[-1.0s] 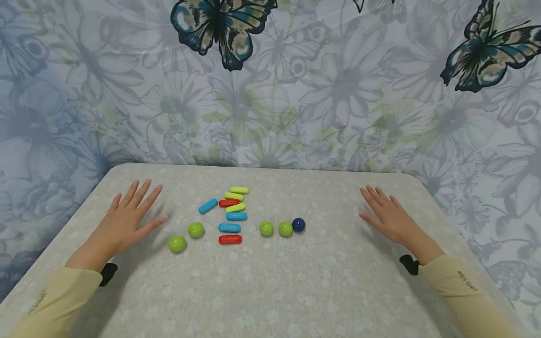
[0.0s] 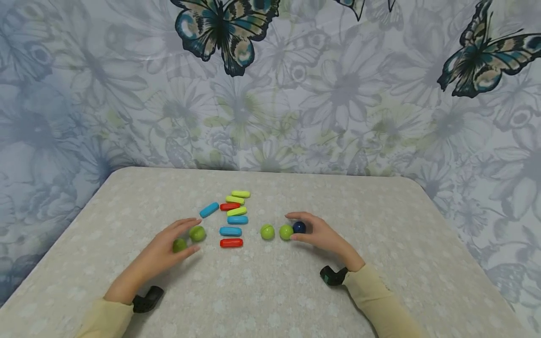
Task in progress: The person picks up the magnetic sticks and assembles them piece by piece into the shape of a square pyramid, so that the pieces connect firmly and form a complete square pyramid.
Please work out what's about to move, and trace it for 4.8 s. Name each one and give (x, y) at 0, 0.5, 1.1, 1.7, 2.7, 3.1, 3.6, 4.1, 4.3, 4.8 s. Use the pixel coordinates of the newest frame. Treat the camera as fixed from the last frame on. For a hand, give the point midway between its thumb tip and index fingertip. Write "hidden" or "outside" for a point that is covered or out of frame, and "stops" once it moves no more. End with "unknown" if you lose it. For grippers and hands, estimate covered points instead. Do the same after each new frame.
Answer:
red magnetic stick: (232, 243) (232, 243) (233, 245) (257, 257) (262, 262) (267, 263) stops
green magnetic ball: (286, 232) (286, 231) (287, 230) (292, 218) (287, 261) stops
green magnetic ball: (267, 232) (267, 232) (267, 232) (267, 232) (267, 232) (267, 232) (267, 232) (269, 233) (267, 234) (247, 253)
left hand: (195, 233) (217, 236) (229, 246) (251, 258) (255, 261) (262, 265) (260, 258) (266, 232) (264, 235) (245, 252)
right hand: (282, 226) (278, 229) (279, 228) (285, 216) (277, 259) stops

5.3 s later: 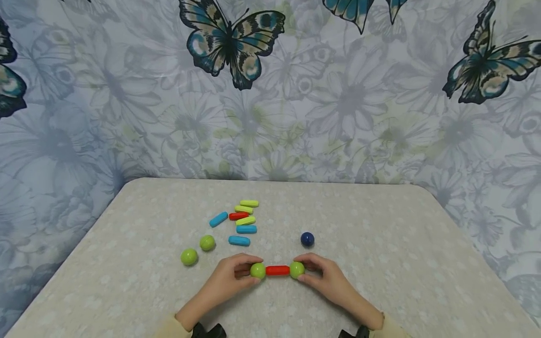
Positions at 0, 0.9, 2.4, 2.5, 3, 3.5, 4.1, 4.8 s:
red magnetic stick: (278, 270) (288, 276) stops
green magnetic ball: (297, 269) (291, 299) stops
green magnetic ball: (258, 271) (286, 257) stops
blue magnetic stick: (239, 240) (239, 240) (266, 256) (268, 256) stops
green magnetic ball: (207, 243) (207, 243) (207, 243) (207, 243) (207, 243) (207, 243) (207, 243) (221, 237)
left hand: (255, 270) (279, 254) (258, 254) (260, 254) (263, 255) (261, 250) (203, 235) (220, 239)
right hand: (288, 269) (281, 292) (281, 292) (281, 292) (288, 257) (280, 254) stops

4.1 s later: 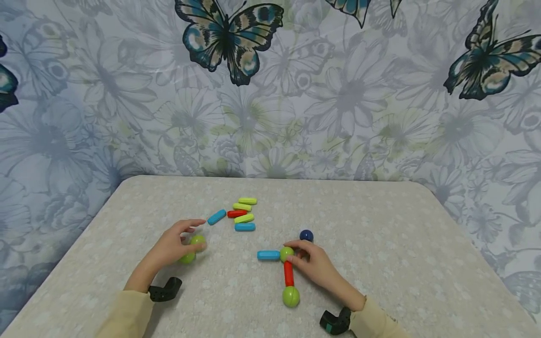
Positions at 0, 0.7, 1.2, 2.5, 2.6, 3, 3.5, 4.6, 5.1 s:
red magnetic stick: (289, 274) (289, 274) (289, 274) (275, 295) stops
green magnetic ball: (291, 297) (291, 297) (291, 297) (256, 307) (253, 307) (254, 305) (252, 296) stops
green magnetic ball: (287, 254) (287, 254) (287, 254) (292, 283) (292, 289) (295, 291) stops
blue magnetic stick: (269, 255) (269, 255) (269, 255) (280, 266) (282, 268) (287, 269) stops
green magnetic ball: (198, 242) (218, 237) (250, 255) (271, 251) (275, 251) (281, 253) (286, 252) stops
yellow magnetic stick: (244, 219) (244, 219) (244, 219) (244, 219) (244, 219) (244, 219) (244, 219) (243, 215) (262, 251)
left hand: (201, 233) (219, 237) (247, 254) (265, 249) (268, 250) (243, 226) (234, 218) (235, 217) (252, 248)
right hand: (279, 251) (279, 252) (278, 251) (281, 282) (280, 288) (281, 292) stops

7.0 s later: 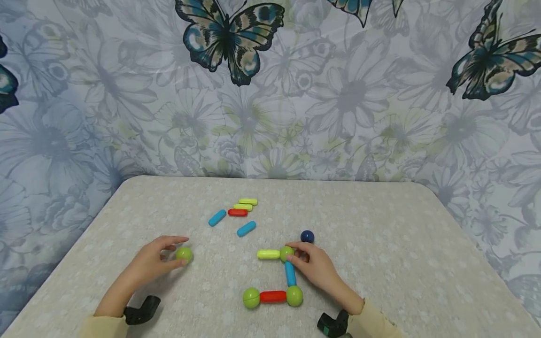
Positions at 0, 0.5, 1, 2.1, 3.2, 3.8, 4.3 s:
green magnetic ball: (184, 255) (223, 254) (249, 255) stops
yellow magnetic stick: (249, 201) (249, 201) (249, 201) (249, 201) (244, 224) (245, 273) (249, 276)
left hand: (183, 250) (219, 253) (244, 254) (235, 197) (239, 224) (239, 271) (244, 274)

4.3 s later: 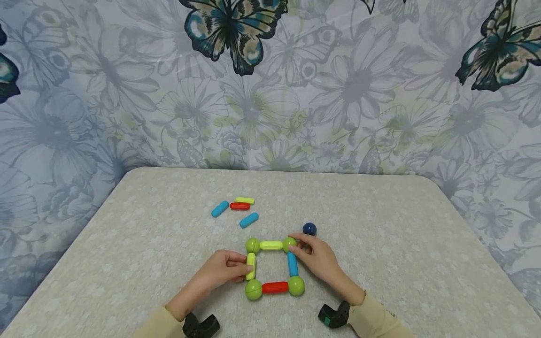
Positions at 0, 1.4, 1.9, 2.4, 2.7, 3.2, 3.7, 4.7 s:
red magnetic stick: (276, 287) (276, 287) (276, 287) (276, 287) (276, 287) (276, 287) (276, 287) (293, 271)
green magnetic ball: (254, 289) (254, 289) (254, 289) (254, 289) (254, 289) (254, 289) (254, 289) (287, 293)
green magnetic ball: (296, 285) (296, 285) (296, 285) (296, 285) (296, 285) (296, 285) (296, 285) (299, 252)
blue magnetic stick: (292, 264) (292, 264) (292, 264) (292, 264) (292, 264) (292, 264) (292, 264) (282, 247)
green magnetic ball: (290, 245) (290, 245) (290, 245) (290, 245) (290, 245) (290, 245) (290, 245) (264, 240)
yellow magnetic stick: (271, 245) (271, 245) (271, 245) (271, 245) (271, 245) (271, 245) (271, 245) (257, 256)
green magnetic ball: (253, 246) (253, 245) (254, 246) (254, 246) (254, 246) (254, 246) (254, 246) (247, 276)
yellow magnetic stick: (251, 266) (252, 263) (254, 262) (254, 262) (254, 262) (254, 262) (254, 262) (267, 284)
blue magnetic stick: (249, 220) (249, 220) (249, 220) (245, 217) (250, 249) (253, 273) (253, 275) (283, 281)
left hand: (246, 264) (245, 251) (242, 213) (240, 218) (245, 248) (250, 273) (240, 254) (243, 272)
right hand: (282, 244) (282, 243) (282, 243) (283, 243) (283, 244) (283, 244) (288, 241) (291, 251)

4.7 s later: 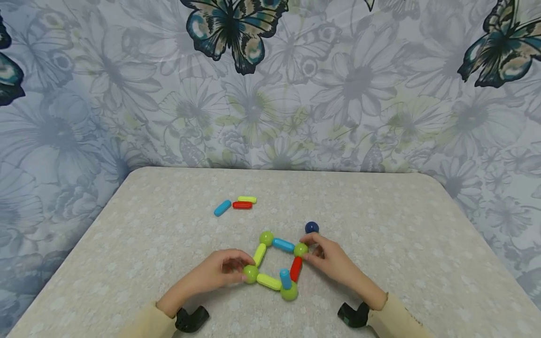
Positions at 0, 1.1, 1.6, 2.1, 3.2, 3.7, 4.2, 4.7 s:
red magnetic stick: (296, 269) (301, 258) (301, 258) (301, 258) (301, 258) (291, 249) (282, 242) (282, 242)
green magnetic ball: (289, 291) (305, 284) (305, 284) (305, 284) (305, 285) (306, 259) (299, 243) (300, 242)
green magnetic ball: (301, 250) (298, 243) (299, 243) (299, 243) (299, 243) (276, 239) (264, 241) (264, 241)
blue magnetic stick: (284, 245) (281, 245) (281, 245) (281, 245) (281, 245) (266, 253) (263, 260) (264, 260)
green magnetic ball: (266, 238) (262, 245) (262, 245) (262, 245) (263, 246) (253, 270) (263, 282) (263, 282)
yellow magnetic stick: (260, 254) (263, 262) (263, 262) (263, 262) (263, 262) (268, 282) (284, 281) (284, 281)
green magnetic ball: (250, 274) (262, 287) (262, 287) (262, 287) (262, 287) (287, 298) (305, 283) (305, 283)
yellow magnetic stick: (270, 282) (284, 285) (284, 285) (284, 285) (284, 285) (297, 277) (302, 259) (302, 258)
blue magnetic stick: (286, 279) (301, 275) (301, 275) (301, 275) (301, 275) (306, 255) (301, 238) (301, 238)
blue magnetic stick: (222, 207) (224, 205) (224, 215) (250, 255) (263, 273) (283, 285) (301, 274) (301, 273)
left hand: (245, 270) (219, 206) (218, 212) (247, 253) (258, 240) (251, 267) (251, 249) (234, 203)
right hand: (293, 250) (292, 240) (292, 241) (293, 241) (298, 276) (297, 256) (293, 240) (294, 240)

